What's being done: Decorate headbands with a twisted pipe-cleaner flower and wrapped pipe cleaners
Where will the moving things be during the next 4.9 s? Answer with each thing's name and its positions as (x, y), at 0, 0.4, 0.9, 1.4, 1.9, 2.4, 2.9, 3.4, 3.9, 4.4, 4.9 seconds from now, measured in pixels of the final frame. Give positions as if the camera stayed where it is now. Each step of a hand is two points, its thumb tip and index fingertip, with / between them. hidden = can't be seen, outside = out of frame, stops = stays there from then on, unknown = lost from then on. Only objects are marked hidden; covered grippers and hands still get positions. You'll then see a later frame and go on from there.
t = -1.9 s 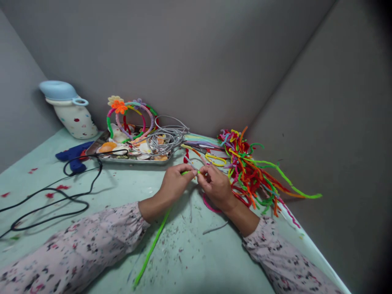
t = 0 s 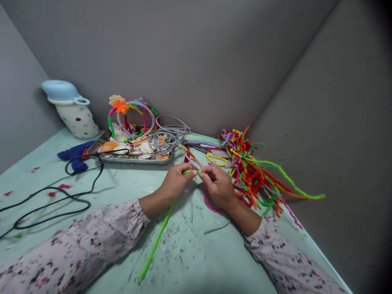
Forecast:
lime green pipe cleaner: (166, 220) (166, 219) (167, 214) (185, 172) (190, 162) (192, 163) (192, 158) (192, 157) (168, 163) (169, 160) (169, 158)
partly wrapped multicolor headband: (197, 163) (196, 162) (196, 165) (206, 153) (210, 153) (212, 153) (206, 159) (205, 159) (201, 163) stops
left hand: (197, 171)/(197, 176) (197, 170)/(198, 171) (196, 171)/(198, 174) (198, 169)/(197, 166) (199, 170)/(199, 175) (197, 168)/(193, 179) (195, 167)/(192, 177) (195, 170)/(195, 175) (196, 167)/(193, 176) (197, 168)/(197, 173) (198, 168)/(197, 171)
right hand: (201, 174)/(201, 174) (202, 173)/(201, 173) (202, 174)/(203, 175) (209, 168)/(209, 168) (204, 174)/(203, 173) stops

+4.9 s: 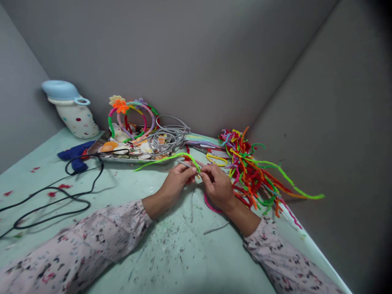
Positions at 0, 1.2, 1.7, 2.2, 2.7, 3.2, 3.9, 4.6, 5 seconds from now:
lime green pipe cleaner: (169, 158) (168, 159) (166, 160) (167, 160) (163, 162) (163, 159) (163, 163) (162, 165) (161, 165)
partly wrapped multicolor headband: (200, 163) (204, 158) (203, 159) (202, 159) (202, 160) (202, 159) (206, 156) stops
left hand: (198, 168)/(197, 171) (193, 169)/(192, 163) (195, 173)/(195, 171) (194, 172)/(197, 172) (195, 172)/(198, 171) (194, 172)/(199, 173) (196, 170)/(197, 174) stops

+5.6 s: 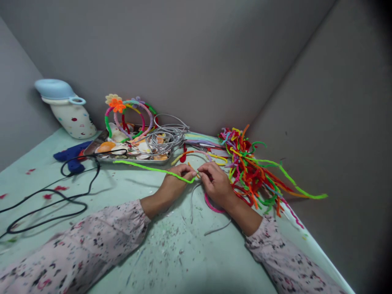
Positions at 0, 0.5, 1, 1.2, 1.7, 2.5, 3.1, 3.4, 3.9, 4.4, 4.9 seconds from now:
lime green pipe cleaner: (158, 170) (156, 172) (153, 183) (152, 188) (152, 199) (159, 223) stops

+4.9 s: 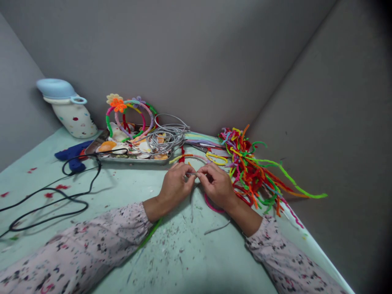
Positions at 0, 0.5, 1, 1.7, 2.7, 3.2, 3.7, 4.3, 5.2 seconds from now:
lime green pipe cleaner: (158, 223) (159, 222) (161, 219) (157, 225) (167, 217) (168, 216) (194, 162) (174, 161) (168, 161)
partly wrapped multicolor headband: (203, 159) (203, 158) (211, 158) (217, 147) (222, 138) (219, 140) (215, 140) (212, 142) (207, 150)
left hand: (194, 175)/(195, 175) (196, 174)/(197, 171) (195, 171)/(197, 168) (194, 170)/(192, 161) (199, 172)/(199, 173) (199, 173)/(199, 174) (201, 174)/(200, 177) (202, 174)/(201, 168) (202, 173)/(200, 177)
right hand: (199, 175)/(198, 175) (202, 172)/(201, 170) (205, 169)/(202, 175) (209, 163)/(208, 167) (205, 167)/(203, 170) (204, 168)/(202, 173) (205, 169)/(202, 175) (208, 167)/(205, 174) (205, 167)/(202, 178)

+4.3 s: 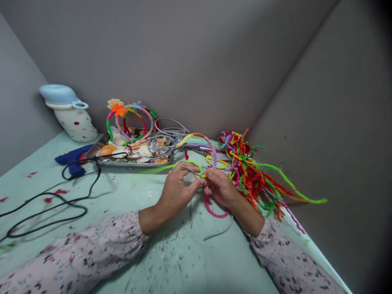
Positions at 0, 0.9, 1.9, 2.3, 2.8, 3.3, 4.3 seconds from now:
lime green pipe cleaner: (173, 166) (168, 166) (165, 174) (164, 171) (165, 171) (163, 168) (156, 175)
partly wrapped multicolor headband: (212, 147) (206, 155) (208, 160) (208, 160) (208, 161) (206, 162) (204, 162)
left hand: (202, 179)/(201, 173) (201, 178)/(199, 182) (199, 176)/(198, 181) (197, 177)/(197, 181) (195, 179)/(198, 181) (195, 181)/(199, 182) (197, 186)/(198, 188)

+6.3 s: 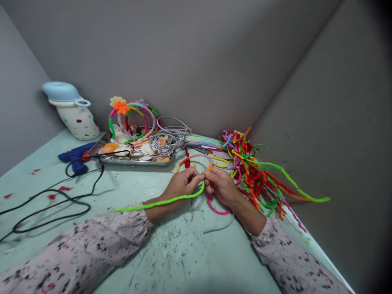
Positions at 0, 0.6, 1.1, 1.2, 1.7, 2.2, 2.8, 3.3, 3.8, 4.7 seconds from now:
lime green pipe cleaner: (163, 203) (163, 211) (165, 216) (166, 216) (172, 223) (163, 227) (160, 229) (170, 219) (206, 178) (173, 171)
partly wrapped multicolor headband: (206, 158) (206, 159) (205, 158) (205, 158) (205, 158) (205, 160) (204, 161) (209, 157) (219, 150) (216, 149)
left hand: (202, 176)/(200, 183) (201, 179)/(199, 183) (201, 180)/(199, 183) (200, 180)/(198, 183) (201, 181)/(198, 185) (199, 182)/(196, 187) (198, 182)/(197, 184) (201, 177)/(198, 172) (214, 203)/(216, 204) (207, 179)/(208, 179)
right hand: (205, 173)/(205, 178) (205, 173)/(206, 178) (205, 173)/(207, 179) (205, 173)/(207, 179) (204, 173)/(206, 180) (204, 173)/(206, 181) (204, 173)/(206, 181) (212, 167)/(213, 169) (223, 163)/(224, 164) (212, 175)/(209, 172)

